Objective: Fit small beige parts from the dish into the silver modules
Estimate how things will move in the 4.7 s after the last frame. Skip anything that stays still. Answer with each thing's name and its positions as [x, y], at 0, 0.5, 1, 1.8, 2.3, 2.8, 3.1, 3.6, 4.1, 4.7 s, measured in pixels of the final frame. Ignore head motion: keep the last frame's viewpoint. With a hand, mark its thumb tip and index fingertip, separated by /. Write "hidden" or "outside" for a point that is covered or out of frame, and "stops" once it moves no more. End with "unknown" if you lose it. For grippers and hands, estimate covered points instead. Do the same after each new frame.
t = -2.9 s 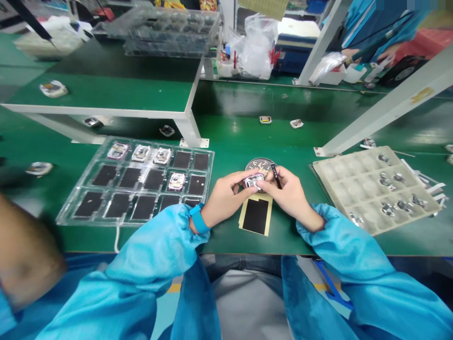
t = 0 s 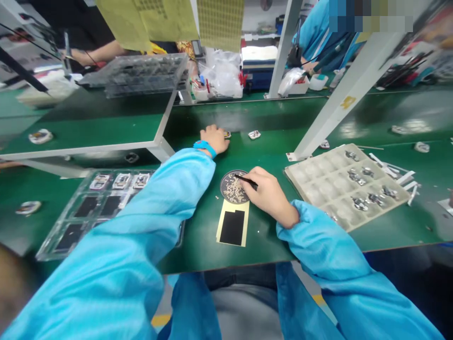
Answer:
black tweezers: [246, 180] [259, 176] [243, 192] [242, 192] [244, 196] [243, 197] [242, 197] [245, 192] [245, 186] [255, 194]
silver module with purple rim: [210, 168] [195, 148] stops
silver module: [254, 134] [250, 137] [202, 209] [202, 209] [203, 208] [204, 208] [203, 208] [201, 206] stops
left hand: [231, 141]/[224, 134] [251, 139]/[247, 132] [226, 195]/[226, 189] [225, 202]/[227, 197] [225, 202]/[228, 196] [226, 202]/[228, 196] [225, 202]/[228, 196] [224, 199]/[228, 192] [222, 197]/[227, 189] [220, 195]/[222, 188]
right hand: [243, 181]/[239, 179] [247, 179]/[247, 190] [235, 198]/[238, 197] [236, 198]/[235, 195] [234, 203]/[231, 201] [234, 204]/[230, 201] [234, 203]/[229, 201] [235, 197]/[235, 194] [234, 192]/[237, 189] [250, 194]/[252, 201]

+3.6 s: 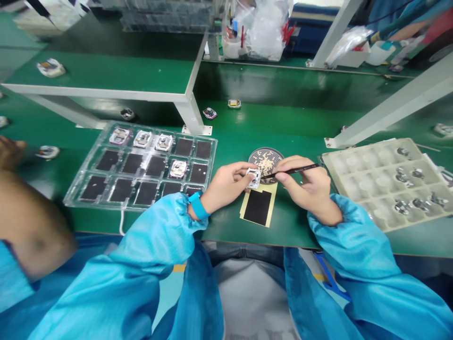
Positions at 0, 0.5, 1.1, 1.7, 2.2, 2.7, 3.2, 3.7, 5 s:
black tweezers: [290, 171] [288, 165] [299, 176] [414, 203] [389, 174] [273, 174] [274, 170] stops
small silver and black insert: hidden hidden hidden [404, 201] [369, 180] [254, 171] stops
left hand: [256, 176]/[258, 169] [256, 173]/[260, 166] [254, 170]/[253, 163] [258, 175]/[250, 169] [260, 177]/[255, 175] [246, 170]/[255, 162] [251, 184]/[261, 163] [253, 183]/[261, 163] [258, 180]/[259, 161]
right hand: [276, 176]/[277, 172] [274, 170]/[275, 167] [296, 175]/[291, 183] [399, 204]/[399, 199] [369, 178]/[381, 179] [257, 180]/[254, 179] [259, 175]/[267, 192] [261, 175]/[271, 193] [261, 172]/[270, 179]

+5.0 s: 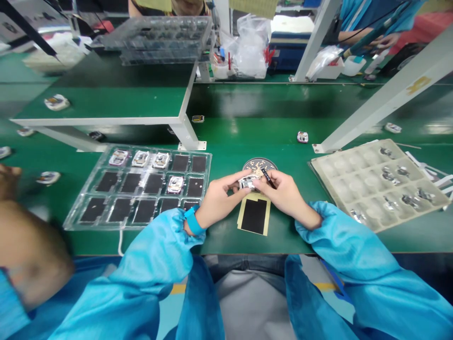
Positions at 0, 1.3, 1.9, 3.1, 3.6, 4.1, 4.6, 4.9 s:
black tweezers: [268, 178] [267, 176] [264, 171] [267, 182] [279, 170] [292, 159] [274, 184] [274, 179]
silver module: [248, 181] [250, 183] [249, 183] [250, 184] [232, 133] [214, 131] stops
silver module with pink rim: [303, 137] [303, 137] [303, 137] [303, 137] [303, 137] [297, 132] [273, 167] [240, 184]
small silver and black insert: [248, 181] [250, 182] [249, 183] [249, 184] [231, 133] hidden hidden hidden
left hand: [251, 190]/[251, 171] [250, 187]/[254, 177] [248, 185]/[251, 175] [247, 187]/[251, 179] [234, 133]/[232, 127] [277, 139]/[271, 131] [246, 154]/[242, 143] [251, 182]/[248, 175]
right hand: [253, 182]/[262, 188] [247, 183]/[256, 186] [256, 173]/[253, 182] [259, 183]/[257, 182] [273, 171]/[268, 170] [284, 159]/[283, 168] [265, 191]/[264, 192] [263, 187]/[264, 185]

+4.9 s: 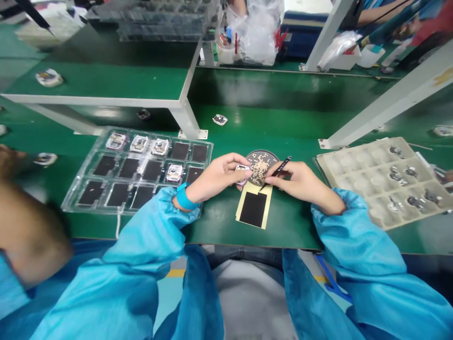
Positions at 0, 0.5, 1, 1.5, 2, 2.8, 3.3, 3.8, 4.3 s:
black tweezers: [276, 173] [284, 168] [283, 175] [284, 177] [283, 179] [285, 179] [285, 175] [283, 168] [285, 176]
right hand: [265, 180]/[266, 178] [269, 176]/[271, 175] [266, 179]/[267, 177] [265, 178]/[265, 177] [264, 179]/[264, 178] [266, 180]/[267, 179] [266, 179]/[268, 172] [271, 168]/[273, 166] [265, 177]/[267, 174]

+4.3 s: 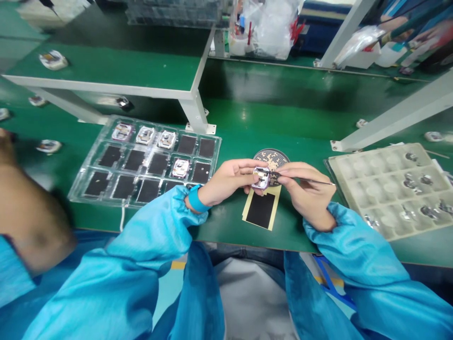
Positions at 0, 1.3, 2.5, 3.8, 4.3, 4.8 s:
black tweezers: [301, 178] [292, 172] [436, 195] [279, 167] [281, 165] [284, 165]
silver module with pink rim: [261, 178] [253, 171] [267, 183] [258, 169] [260, 167] [263, 167]
small silver and black insert: hidden hidden [418, 203] [259, 168] stops
left hand: [265, 178]/[269, 166] [260, 171]/[260, 158] [269, 177]/[264, 173] [260, 173]/[263, 161] stops
right hand: [278, 178]/[282, 175] [283, 177]/[283, 176] [409, 193]/[434, 206] [264, 170]/[272, 188] [265, 168]/[271, 179] [267, 168]/[266, 164]

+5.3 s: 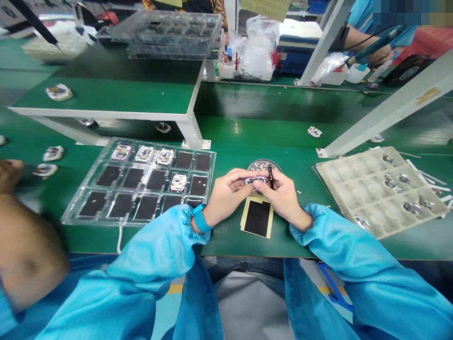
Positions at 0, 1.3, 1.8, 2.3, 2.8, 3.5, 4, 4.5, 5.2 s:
black tweezers: [271, 178] [276, 178] [270, 183] [278, 171] [303, 166] [283, 179] [279, 184] [293, 178] [296, 183]
silver module with pink rim: [256, 180] [255, 183] [259, 182] [249, 130] [233, 136] stops
silver module with lilac rim: [179, 181] [179, 181] [179, 181] [179, 181] [179, 181] [177, 186] [236, 176] [251, 180] [254, 184]
small silver and black insert: [256, 179] [252, 183] [252, 181] [243, 130] hidden hidden hidden hidden hidden
left hand: [257, 185]/[260, 174] [254, 187]/[259, 177] [253, 186]/[259, 177] [243, 132]/[239, 126] [180, 176]/[181, 175] [177, 187]/[179, 178] [240, 177]/[246, 168] [256, 177]/[254, 173] [257, 183]/[256, 178]
right hand: [254, 182]/[255, 177] [261, 182]/[260, 181] [261, 185]/[258, 183] [272, 171]/[266, 169] [297, 162]/[288, 174] [272, 188]/[273, 184] [270, 192]/[271, 188] [279, 186]/[280, 183] [278, 188]/[279, 185]

